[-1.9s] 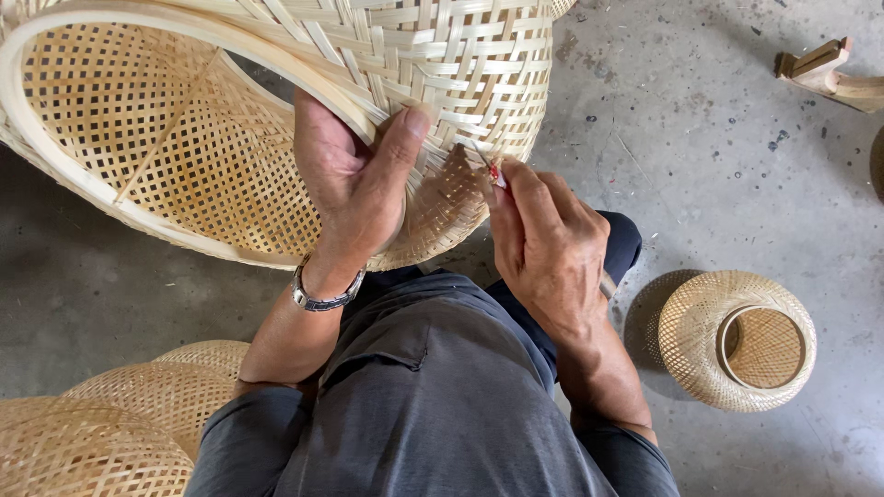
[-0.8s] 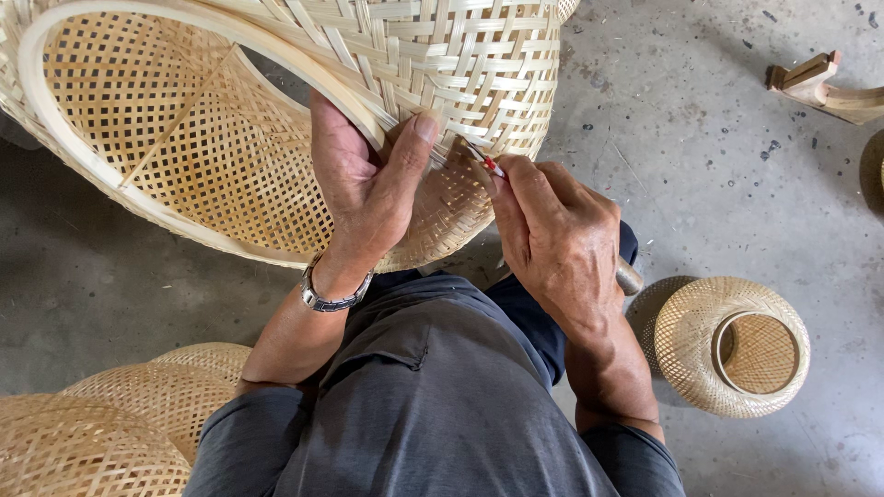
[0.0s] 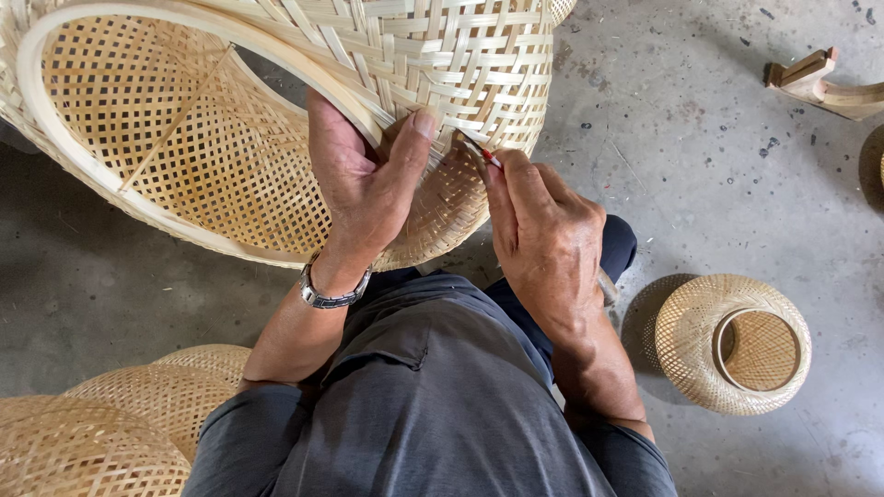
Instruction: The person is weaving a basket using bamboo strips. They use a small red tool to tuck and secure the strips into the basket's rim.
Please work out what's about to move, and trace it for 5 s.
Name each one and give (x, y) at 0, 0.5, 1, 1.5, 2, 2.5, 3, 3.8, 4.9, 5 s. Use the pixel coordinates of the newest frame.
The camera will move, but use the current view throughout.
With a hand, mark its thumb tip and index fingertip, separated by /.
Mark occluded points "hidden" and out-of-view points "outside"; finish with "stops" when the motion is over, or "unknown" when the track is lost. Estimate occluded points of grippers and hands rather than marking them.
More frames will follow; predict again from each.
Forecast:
small red-wrapped knife tool: (493, 162) (509, 140) (502, 178) (524, 191) (519, 179) (520, 176) (511, 182) (487, 174) (485, 169) (485, 165)
left hand: (422, 118)/(376, 81) (427, 120)/(379, 73) (430, 114)/(373, 70) (429, 124)/(371, 67) (408, 123)/(365, 70) (409, 124)/(375, 76) (415, 121)/(374, 88) (430, 130)/(389, 95) (439, 126)/(389, 94) (439, 125)/(391, 88)
right hand: (487, 169)/(496, 157) (511, 145)/(504, 150) (486, 186)/(517, 154) (489, 180)/(496, 139) (491, 181)/(481, 138) (479, 172)/(481, 134) (491, 181)/(476, 141) (483, 188)/(499, 152) (481, 186)/(501, 147) (482, 184)/(500, 142)

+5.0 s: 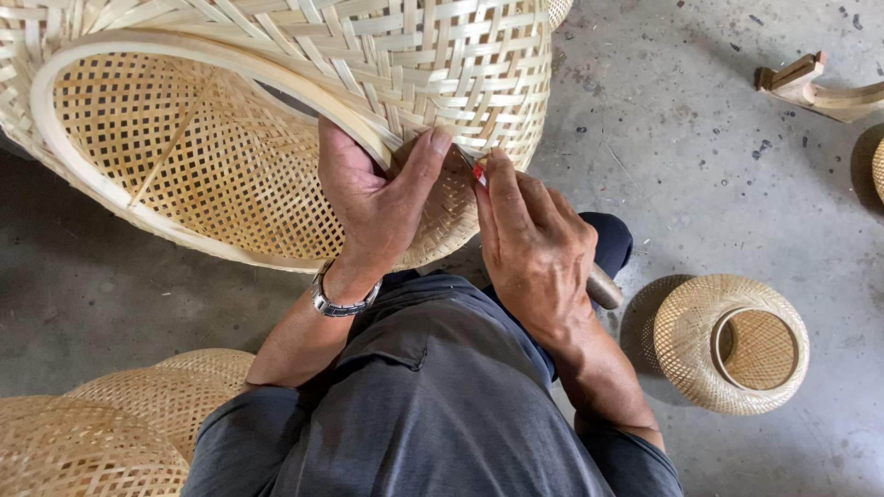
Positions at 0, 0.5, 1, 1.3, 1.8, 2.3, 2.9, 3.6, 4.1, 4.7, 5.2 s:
large woven bamboo basket: (279, 123) (278, 122) (278, 126) (280, 125) (278, 125) (280, 123) (291, 118) stops
small red-wrapped knife tool: (481, 173) (487, 185) (484, 181) (490, 176) (523, 209) (520, 192) (525, 187) (491, 181) (491, 181) (487, 178) (524, 223)
left hand: (435, 134)/(387, 99) (439, 136)/(378, 96) (439, 141)/(378, 99) (440, 139)/(381, 98) (440, 146)/(379, 104) (442, 148)/(386, 108) (411, 107)/(376, 63) (442, 143)/(356, 75) (447, 144)/(357, 75) (444, 139)/(362, 73) (443, 137)/(366, 80)
right hand: (478, 191)/(495, 150) (476, 198)/(500, 157) (480, 198)/(497, 163) (485, 190)/(501, 163) (481, 189)/(494, 160) (493, 177)/(486, 152) (494, 181)/(496, 145) (489, 192)/(499, 174) (489, 190)/(497, 171) (486, 188)/(501, 157) (482, 195)/(508, 164)

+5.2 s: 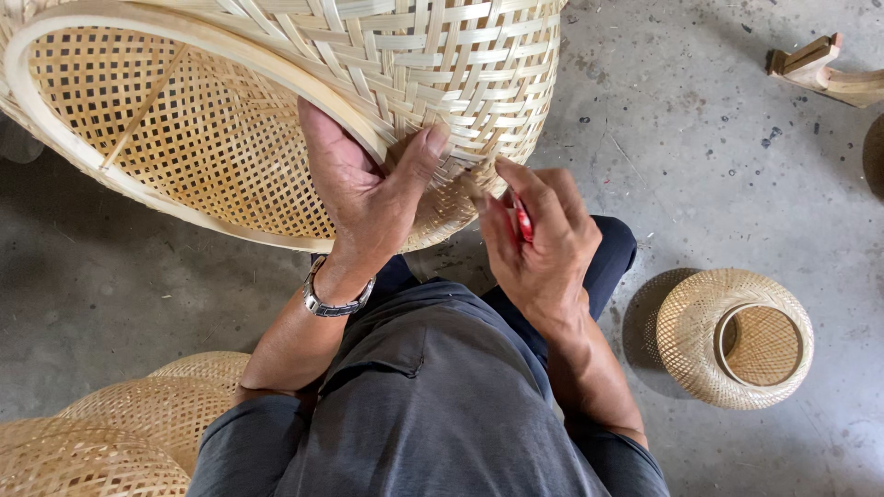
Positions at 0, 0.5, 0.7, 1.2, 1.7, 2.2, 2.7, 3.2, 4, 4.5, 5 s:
large woven bamboo basket: (279, 110) (296, 104) (363, 104) (531, 153) (490, 205) (339, 85) (276, 105) (263, 113) (269, 117) (266, 112) (257, 118)
small red-wrapped knife tool: (522, 221) (505, 206) (437, 193) (451, 199) (479, 178) (587, 165) (564, 159) (493, 175) (578, 133) (624, 110) (531, 170)
left hand: (438, 134)/(357, 77) (422, 133)/(344, 75) (446, 144)/(380, 88) (558, 146)/(511, 104) (554, 152)/(520, 122) (429, 69)/(412, 65) (393, 111)/(378, 86) (440, 107)/(406, 88) (450, 115)/(415, 93) (418, 112)/(373, 78) (389, 114)/(344, 77)
right hand: (479, 193)/(505, 161) (481, 188)/(476, 145) (414, 200)/(423, 160) (432, 216)/(450, 173) (445, 194)/(470, 160) (570, 160)/(593, 91) (558, 153)/(574, 97) (479, 184)/(531, 93) (492, 162)/(497, 110) (616, 107)/(644, 60) (531, 178)/(536, 140)

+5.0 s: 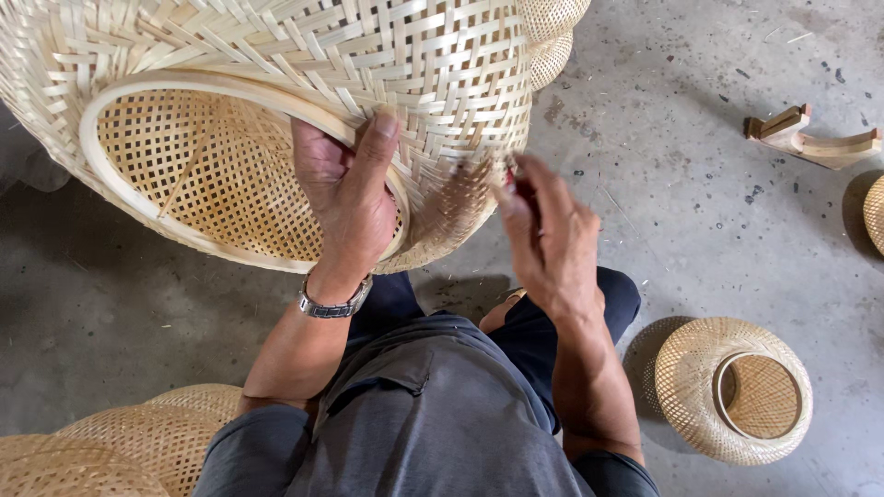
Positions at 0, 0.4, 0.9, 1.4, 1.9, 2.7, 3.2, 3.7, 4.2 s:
large woven bamboo basket: (276, 121) (287, 127) (295, 131) (312, 136) stops
small red-wrapped knife tool: (511, 179) (485, 187) (487, 181) (489, 180) (489, 176) (488, 177) (486, 176) stops
left hand: (388, 124)/(352, 92) (409, 135)/(377, 97) (428, 145)/(399, 115) (433, 145)/(395, 111) (438, 146)/(395, 109) (443, 153)/(393, 105) (443, 153)/(392, 111) (444, 155)/(396, 117) (445, 158)/(399, 116)
right hand: (511, 186)/(516, 154) (476, 196)/(491, 161) (484, 194)/(495, 177) (491, 189)/(500, 177) (491, 187)/(500, 178) (485, 188)/(497, 168) (483, 188)/(498, 165) (480, 196)/(492, 176) (479, 194)/(495, 169)

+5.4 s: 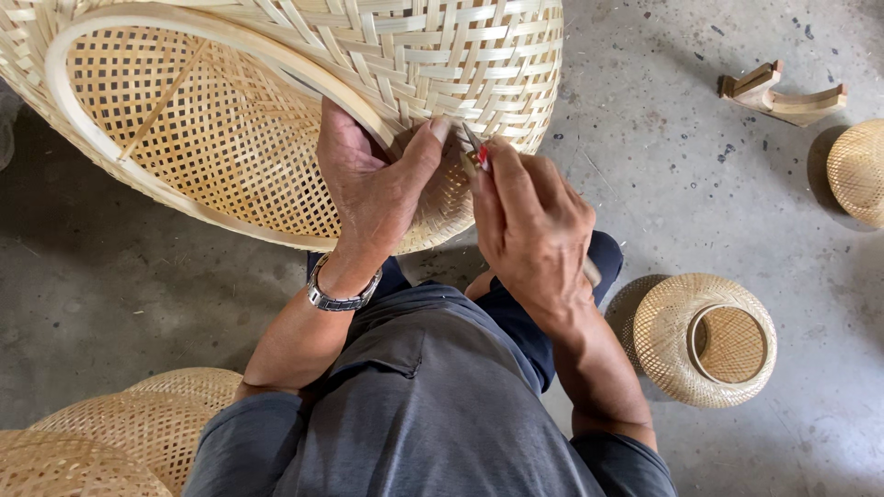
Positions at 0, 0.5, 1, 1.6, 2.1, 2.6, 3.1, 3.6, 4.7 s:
small red-wrapped knife tool: (481, 157) (530, 198) (518, 174) (516, 167) (513, 169) (525, 162) (510, 161) (496, 144) (533, 194)
left hand: (438, 122)/(392, 90) (435, 132)/(390, 91) (437, 135)/(393, 93) (436, 131)/(388, 90) (436, 129)/(390, 89) (437, 108)/(396, 71) (460, 121)/(393, 55) (460, 122)/(399, 67) (453, 130)/(382, 75)
right hand: (478, 168)/(494, 140) (480, 175)/(502, 137) (476, 162)/(484, 126) (465, 155)/(482, 121) (460, 154)/(480, 124) (485, 147)/(495, 112) (505, 167)/(515, 156) (492, 160)/(512, 132) (484, 159)/(500, 129)

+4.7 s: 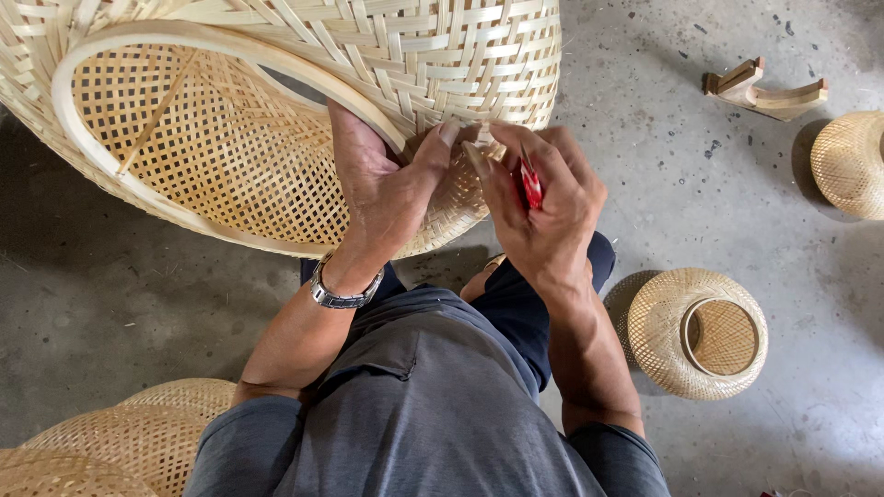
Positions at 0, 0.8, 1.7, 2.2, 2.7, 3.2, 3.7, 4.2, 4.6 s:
small red-wrapped knife tool: (532, 188) (531, 168) (492, 156) (485, 158) (525, 194) (523, 173) (513, 181) (499, 164) (489, 162)
left hand: (452, 126)/(382, 70) (440, 132)/(385, 83) (447, 133)/(406, 84) (441, 131)/(400, 95) (444, 135)/(400, 91) (444, 137)/(403, 102) (439, 133)/(405, 99) (436, 118)/(403, 93) (444, 123)/(409, 93)
right hand: (484, 154)/(499, 124) (526, 171)/(518, 154) (486, 172)/(504, 138) (482, 172)/(500, 138) (486, 167)/(498, 129) (490, 146)/(491, 127) (481, 151)/(485, 130) (493, 179)/(508, 138) (483, 181)/(501, 138)

